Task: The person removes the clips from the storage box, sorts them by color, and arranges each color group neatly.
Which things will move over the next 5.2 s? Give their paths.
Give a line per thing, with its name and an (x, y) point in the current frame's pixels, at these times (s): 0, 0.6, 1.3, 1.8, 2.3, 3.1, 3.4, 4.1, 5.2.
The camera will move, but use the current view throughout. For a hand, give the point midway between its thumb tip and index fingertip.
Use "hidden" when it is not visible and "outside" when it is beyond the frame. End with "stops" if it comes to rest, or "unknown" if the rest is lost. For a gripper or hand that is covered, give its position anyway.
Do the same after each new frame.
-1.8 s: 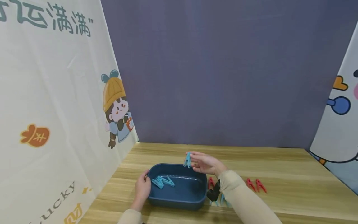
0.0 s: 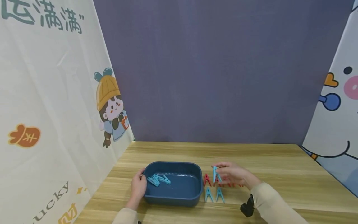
light blue clothespin: (216, 174) (226, 181) (230, 190) (230, 192) (230, 193) stops
right hand: (216, 170) (227, 178) (230, 187) (231, 191) (231, 192) (233, 194) (232, 193) (212, 174) (189, 164)

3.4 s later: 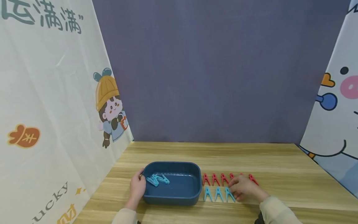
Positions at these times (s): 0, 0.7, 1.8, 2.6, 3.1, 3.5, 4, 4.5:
right hand: (232, 192) (211, 174) (188, 163) (177, 161) (170, 163) (167, 164) (165, 173) (165, 180)

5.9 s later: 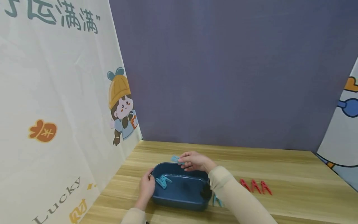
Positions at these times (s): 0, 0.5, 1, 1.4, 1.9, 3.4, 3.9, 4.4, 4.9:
light blue clothespin: (177, 160) (182, 158) (194, 154) (203, 154) (216, 155) (236, 165) (242, 170) (246, 176) (249, 183)
right hand: (180, 162) (187, 160) (199, 156) (208, 156) (218, 154) (237, 161) (242, 166) (245, 173) (249, 181)

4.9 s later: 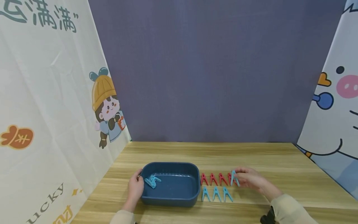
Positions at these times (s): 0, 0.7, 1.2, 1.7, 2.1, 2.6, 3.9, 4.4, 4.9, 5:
light blue clothespin: (234, 177) (237, 188) (237, 191) stops
right hand: (235, 175) (238, 185) (238, 191) (239, 192) (239, 192) (238, 183) (205, 165) (191, 163) (176, 167) (173, 168)

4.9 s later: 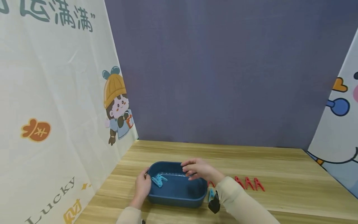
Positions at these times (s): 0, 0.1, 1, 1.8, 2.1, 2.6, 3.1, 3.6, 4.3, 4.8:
light blue clothespin: (157, 182) (157, 182) (157, 182) (155, 182) (155, 185) (154, 189) (154, 190) (157, 187) (166, 174) (175, 172)
right hand: (183, 168) (181, 169) (159, 176) (156, 181) (155, 183) (152, 187) (153, 193) (156, 190) (168, 175) (177, 173)

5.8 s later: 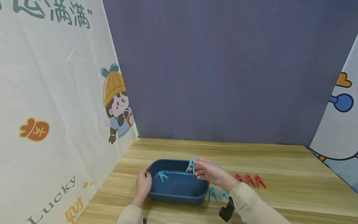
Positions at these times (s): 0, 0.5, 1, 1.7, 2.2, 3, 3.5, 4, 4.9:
light blue clothespin: (191, 166) (200, 164) (210, 162) (223, 164) (230, 168) (242, 175) (248, 179) (252, 184) (257, 194)
right hand: (193, 165) (202, 162) (213, 161) (225, 163) (231, 166) (244, 172) (250, 176) (256, 181) (259, 193)

